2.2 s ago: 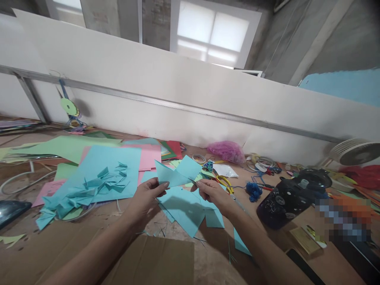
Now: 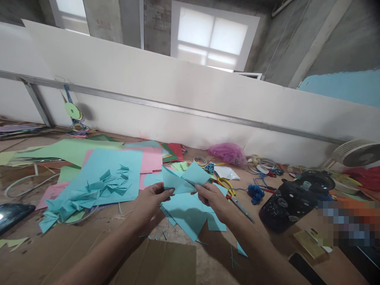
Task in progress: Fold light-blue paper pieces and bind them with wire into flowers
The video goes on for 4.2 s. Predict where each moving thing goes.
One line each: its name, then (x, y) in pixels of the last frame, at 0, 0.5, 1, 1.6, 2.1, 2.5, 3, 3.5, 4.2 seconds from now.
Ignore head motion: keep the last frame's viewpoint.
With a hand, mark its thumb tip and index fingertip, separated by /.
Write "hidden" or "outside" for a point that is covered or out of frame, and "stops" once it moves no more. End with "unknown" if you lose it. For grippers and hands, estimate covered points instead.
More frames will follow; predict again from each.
light-blue folded paper piece: (177, 181) (178, 183) (179, 184) (178, 183) (185, 195) (188, 197) (187, 195) (185, 189) (185, 186)
small thread snips: (194, 185) (194, 186) (194, 188) (198, 194) hidden hidden hidden hidden hidden
left hand: (177, 190)/(176, 189) (179, 191)/(177, 191) (179, 193)/(179, 193) (176, 189)/(176, 189) (180, 200)/(187, 197) (178, 191)/(184, 194) (185, 196)/(180, 203) (182, 197)/(177, 205) (182, 195)/(179, 202)
right hand: (195, 185)/(201, 198) (195, 185)/(204, 200) (194, 186)/(202, 198) (200, 192)/(198, 188) (194, 195)/(189, 192) (202, 197)/(193, 198) (194, 189)/(194, 188) (195, 189)/(193, 184) (190, 196)/(191, 196)

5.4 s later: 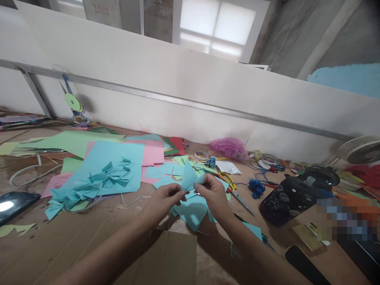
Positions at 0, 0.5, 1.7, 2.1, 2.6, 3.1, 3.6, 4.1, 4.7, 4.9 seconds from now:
right hand: (195, 185)/(199, 188) (191, 186)/(195, 182) (189, 187)/(193, 183) (189, 189)/(194, 189) (191, 186)/(197, 189) (191, 188)/(197, 188) (189, 191)/(194, 176) (192, 184)/(198, 185) (189, 187)/(195, 189) (190, 188)/(194, 179)

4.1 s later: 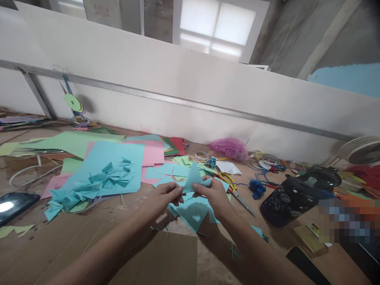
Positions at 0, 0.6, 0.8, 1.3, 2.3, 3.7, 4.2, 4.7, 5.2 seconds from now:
right hand: (192, 185)/(199, 186) (190, 188)/(195, 189) (190, 188)/(194, 179) (191, 186)/(197, 186) (193, 187)/(200, 186) (193, 185)/(197, 189) (191, 187)/(195, 191) (189, 191)/(190, 194) (190, 191)/(194, 190)

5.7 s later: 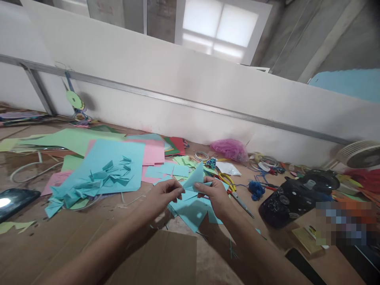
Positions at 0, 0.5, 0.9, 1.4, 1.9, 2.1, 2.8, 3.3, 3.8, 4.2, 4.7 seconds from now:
light-blue folded paper piece: (194, 180) (193, 182) (193, 185) (193, 183) (193, 188) (193, 192) (192, 187) (191, 186) (191, 187) (191, 186) (193, 188)
left hand: (186, 189)/(183, 194) (186, 189)/(180, 197) (185, 191)/(181, 198) (186, 190)/(180, 199) (185, 186)/(181, 198) (184, 185)/(184, 201) (189, 189)/(182, 203) (187, 187)/(181, 199) (187, 188)/(181, 201) (188, 189)/(182, 201) (189, 190)/(184, 203)
right hand: (195, 185)/(199, 187) (194, 189)/(194, 186) (196, 189)/(196, 185) (194, 190)/(192, 186) (196, 189)/(196, 185) (195, 191)/(196, 187) (194, 190)/(191, 181) (193, 192)/(189, 181) (193, 189)/(192, 182) (196, 182)/(193, 177) (193, 184)/(193, 191)

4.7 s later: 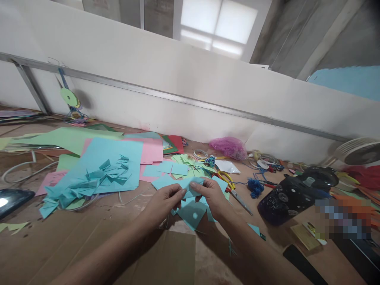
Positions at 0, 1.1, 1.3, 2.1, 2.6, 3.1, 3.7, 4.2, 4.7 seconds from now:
right hand: (191, 183)/(191, 190) (198, 177)/(199, 181) (199, 177)/(200, 181) (194, 181)/(195, 187) (188, 189)/(191, 190) (200, 174)/(199, 177) (194, 182)/(194, 186) (196, 179)/(196, 182) (190, 184)/(193, 192)

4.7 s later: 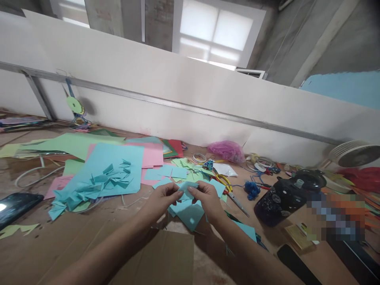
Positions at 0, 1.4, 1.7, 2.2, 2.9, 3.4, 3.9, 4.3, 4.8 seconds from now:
light-blue folded paper piece: (188, 188) (180, 184) (183, 185) (179, 185) (181, 188) (181, 189) stops
small thread snips: hidden (202, 188) (207, 180) (198, 177) (193, 186) (192, 188) stops
left hand: (186, 192)/(181, 197) (177, 183)/(171, 192) (182, 185)/(175, 192) (176, 184)/(171, 192) (177, 187)/(173, 193) (178, 187)/(174, 194) (178, 188)/(174, 195) (179, 190)/(175, 196) (179, 191)/(175, 198)
right hand: (189, 186)/(191, 194) (213, 193)/(203, 191) (213, 189)/(206, 183) (199, 182)/(194, 180) (194, 184)/(192, 195) (193, 186)/(193, 196) stops

